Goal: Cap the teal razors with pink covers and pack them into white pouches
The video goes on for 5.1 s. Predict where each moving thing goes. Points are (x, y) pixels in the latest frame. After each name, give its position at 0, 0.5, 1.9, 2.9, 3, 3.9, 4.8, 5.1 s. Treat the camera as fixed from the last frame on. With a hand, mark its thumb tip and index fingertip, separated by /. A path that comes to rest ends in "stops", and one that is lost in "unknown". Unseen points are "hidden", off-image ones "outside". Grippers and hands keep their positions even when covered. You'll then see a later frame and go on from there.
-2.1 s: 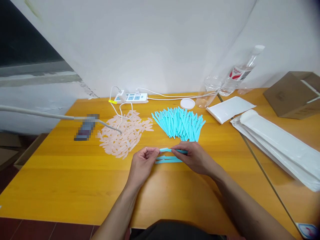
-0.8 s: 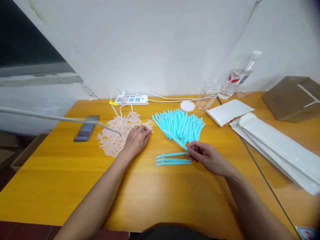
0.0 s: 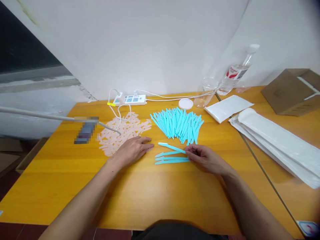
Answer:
teal razor: (174, 148) (175, 147) (172, 154) (168, 156) stops
teal razor: hidden hidden hidden (180, 142) (178, 144) (174, 150) (173, 151) (170, 150)
pink razor cover: hidden (152, 145) hidden (157, 158) stops
left hand: (146, 147)/(155, 148) (148, 147)/(152, 147) (166, 164)/(168, 152) (140, 139)/(140, 141) (140, 137)/(140, 139) (155, 149)/(154, 150) (158, 149)/(157, 150) (157, 149)/(158, 152)
right hand: (186, 152)/(187, 157) (188, 152)/(188, 157) (181, 153)/(178, 154) (182, 143)/(182, 145) (181, 146)/(180, 147) (178, 152)/(177, 153) (175, 152)/(175, 153) (172, 148)/(171, 151)

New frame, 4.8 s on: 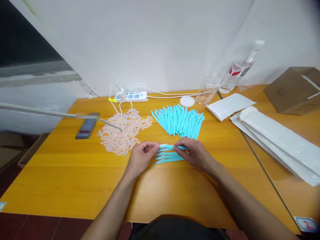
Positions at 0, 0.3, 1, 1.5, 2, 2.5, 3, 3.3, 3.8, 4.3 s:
teal razor: hidden hidden hidden (194, 129) (192, 123) (177, 134) (172, 140) (172, 142) (172, 142) (167, 141)
pink razor cover: hidden hidden hidden (139, 142) (139, 142) (142, 140) (148, 143) stops
left hand: (159, 145)/(158, 146) (158, 145)/(159, 148) (150, 149)/(153, 142) (136, 145)/(140, 143) (137, 143)/(140, 142) (141, 142)/(142, 142) (146, 145)/(149, 144) (142, 144)/(144, 146) (142, 144)/(144, 147) (145, 140)/(143, 140)
right hand: (176, 148)/(175, 149) (173, 144)/(172, 148) (189, 136)/(190, 136) (188, 129)/(193, 131) (195, 128)/(194, 131) (186, 138)/(184, 136) (183, 144)/(177, 145) (183, 147)/(178, 148) (183, 141)/(178, 146) (183, 145)/(175, 141)

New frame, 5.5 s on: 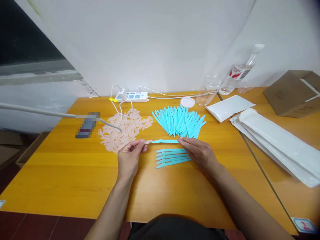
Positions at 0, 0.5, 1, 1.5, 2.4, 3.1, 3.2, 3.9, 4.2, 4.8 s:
teal razor: (167, 141) (168, 139) (173, 144) (173, 146) (171, 148) stops
teal razor: hidden hidden hidden hidden (187, 126) (188, 123) (189, 124) (174, 145) (174, 146) (176, 174)
pink razor cover: (148, 142) (156, 141) (162, 145) (161, 146) stops
pink razor cover: hidden hidden hidden hidden hidden (138, 143) (138, 143) (154, 146) (159, 147) (167, 174)
left hand: (146, 141)/(143, 141) (152, 140)/(151, 140) (158, 146)/(159, 146) (160, 152)/(164, 147) (136, 146)/(137, 143) (138, 145)/(138, 145) (138, 146)/(139, 145) (154, 147)/(155, 145) (159, 149)/(160, 147) (163, 174)/(168, 171)
right hand: (185, 147)/(176, 141) (188, 147)/(178, 140) (183, 147)/(178, 146) (182, 153)/(180, 150) (186, 125)/(188, 126) (186, 123)/(189, 124) (189, 123)/(191, 124) (175, 148)/(175, 140) (177, 148)/(176, 142) (179, 177)/(176, 174)

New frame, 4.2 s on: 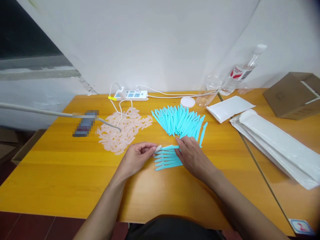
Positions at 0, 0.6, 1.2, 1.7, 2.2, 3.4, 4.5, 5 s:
teal razor: (174, 147) (175, 176) (175, 170) stops
teal razor: (203, 134) (203, 134) (203, 134) (206, 131) (185, 145) (171, 176) (177, 174) (177, 174)
teal razor: hidden hidden hidden hidden hidden hidden (205, 138) (182, 154)
pink razor cover: (158, 148) (166, 175) (162, 171) stops
pink razor cover: hidden (141, 155) (141, 154) (141, 153) (148, 156) (163, 176) stops
left hand: (158, 150)/(159, 147) (162, 175)/(166, 172) (145, 162)/(146, 155) (143, 156)/(144, 152) (144, 155)/(141, 155) (157, 182)/(162, 179) (133, 157)/(134, 155) (133, 142)/(134, 140)
right hand: (176, 149)/(175, 142) (178, 178)/(175, 176) (190, 154)/(190, 152) (208, 139)/(211, 141) (191, 153)/(192, 154) (178, 180)/(175, 180) (204, 144)/(209, 145) (185, 157)/(180, 156)

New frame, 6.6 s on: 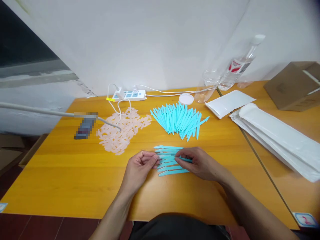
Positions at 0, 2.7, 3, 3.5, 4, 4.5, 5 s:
teal razor: (170, 147) (170, 147) (170, 147) (169, 147) (164, 143) hidden hidden
teal razor: (179, 158) (177, 177) stops
pink razor cover: (158, 147) (158, 147) (158, 147) (158, 147) (150, 148) hidden hidden
pink razor cover: (161, 157) (163, 181) stops
long white pouch: (282, 135) (278, 127) (223, 168) (216, 157) (222, 153) stops
left hand: (159, 156)/(157, 157) (144, 159)/(143, 149) (197, 170)/(189, 151) (158, 148)/(158, 143) (146, 149)/(147, 152) (174, 147)/(178, 145) (151, 152)/(150, 154)
right hand: (176, 159)/(178, 164) (248, 123)/(270, 107) (211, 172)/(205, 150) (202, 161)/(196, 142) (206, 159)/(195, 141) (201, 159)/(192, 141) (202, 159)/(192, 141)

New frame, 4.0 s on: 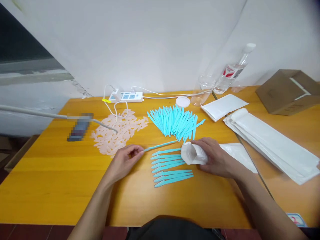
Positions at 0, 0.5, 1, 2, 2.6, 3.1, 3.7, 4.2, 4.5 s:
teal razor: (169, 160) (169, 160) (169, 160) (169, 160) (169, 160) (156, 157) hidden hidden hidden
teal razor: (169, 163) (169, 163) (169, 163) (169, 163) (169, 163) (169, 163) (169, 163) (162, 159) (178, 161)
teal razor: (168, 157) (168, 157) (168, 157) (162, 154) hidden hidden hidden hidden hidden
pink razor cover: (156, 162) (156, 162) (156, 162) (156, 162) (148, 162) (141, 161) hidden hidden hidden
pink razor cover: (155, 158) (155, 158) (155, 158) (148, 157) hidden hidden hidden hidden hidden
left hand: (143, 152)/(144, 154) (171, 150)/(175, 148) (148, 154)/(147, 157) (144, 158)/(143, 162) (156, 162)/(157, 161) (138, 163)/(137, 166) (153, 167)/(154, 167) (143, 168)/(142, 170) (175, 162)/(172, 163)
right hand: (203, 161)/(191, 144) (197, 161)/(188, 143) (199, 161)/(189, 144) (198, 162)/(188, 143) (196, 163)/(186, 145) (198, 162)/(186, 143) (195, 163)/(186, 145) (197, 162)/(187, 143) (194, 164)/(185, 145)

